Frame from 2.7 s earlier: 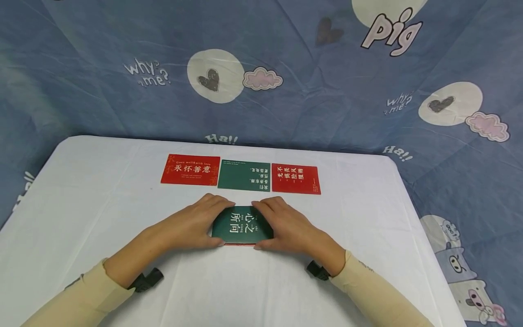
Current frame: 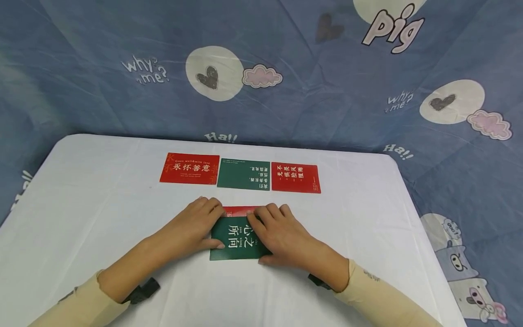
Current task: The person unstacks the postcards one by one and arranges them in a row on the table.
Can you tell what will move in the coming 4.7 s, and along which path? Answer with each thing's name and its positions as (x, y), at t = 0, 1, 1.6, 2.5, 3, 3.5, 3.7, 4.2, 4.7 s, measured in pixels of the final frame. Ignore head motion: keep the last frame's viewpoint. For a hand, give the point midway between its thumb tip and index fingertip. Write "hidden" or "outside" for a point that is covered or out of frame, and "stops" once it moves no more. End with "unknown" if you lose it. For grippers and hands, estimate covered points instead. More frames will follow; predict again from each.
green postcard with four large white characters: (241, 238) (238, 233) (238, 231) (239, 226) (244, 221) (268, 212) (281, 209) (301, 210) (302, 209)
left hand: (218, 232) (224, 229) (222, 229) (224, 222) (227, 221) (249, 211) (262, 207) (283, 208) (285, 208)
right hand: (245, 239) (244, 233) (242, 233) (240, 226) (249, 222) (271, 214) (283, 210) (301, 211) (302, 210)

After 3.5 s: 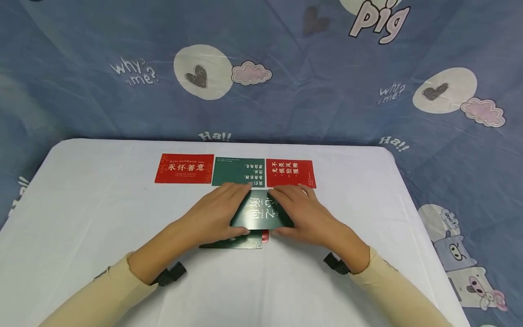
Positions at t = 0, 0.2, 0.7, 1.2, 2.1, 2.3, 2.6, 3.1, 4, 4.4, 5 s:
green postcard with four large white characters: (261, 209) (275, 205) (295, 206) stops
green postcard with small text and faint lettering: (231, 230) (231, 230) (231, 230) (231, 230) (231, 230) (231, 230) (231, 230) (228, 228) (228, 224) (213, 214) (181, 205)
left hand: (243, 208) (255, 203) (277, 205) (279, 204) (259, 200) (243, 214) (224, 229) (219, 226) (218, 224) (202, 215) (172, 207)
right hand: (264, 211) (277, 206) (295, 207) (297, 206) (284, 213) (271, 221) (254, 229) (245, 228) (241, 224) (227, 215) (193, 208)

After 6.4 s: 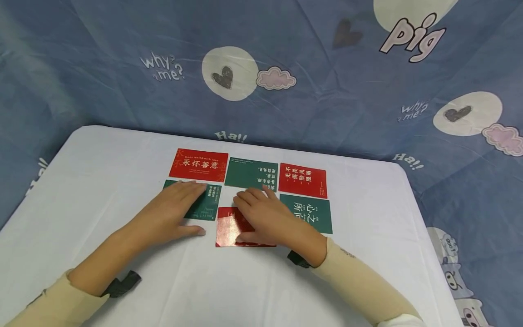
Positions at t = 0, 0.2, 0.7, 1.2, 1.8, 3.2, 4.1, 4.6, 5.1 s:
glossy red postcard with one line of text: (246, 227) (246, 227) (246, 224) (247, 221) (247, 221) (248, 211) stops
left hand: (198, 210) (212, 224) (218, 222) (218, 221) (218, 221) (221, 208) (221, 206) (220, 206) (227, 210)
right hand: (228, 219) (248, 227) (258, 227) (256, 225) (254, 223) (254, 213) (251, 210) (254, 210) (259, 213)

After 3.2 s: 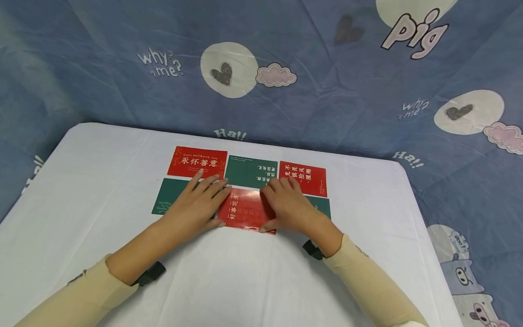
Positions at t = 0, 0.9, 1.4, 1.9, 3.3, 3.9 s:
glossy red postcard with one line of text: (248, 210) (246, 207) (246, 205) (247, 207) (242, 253) (242, 253)
left hand: (220, 207) (220, 205) (219, 205) (227, 209) (219, 257) (220, 258)

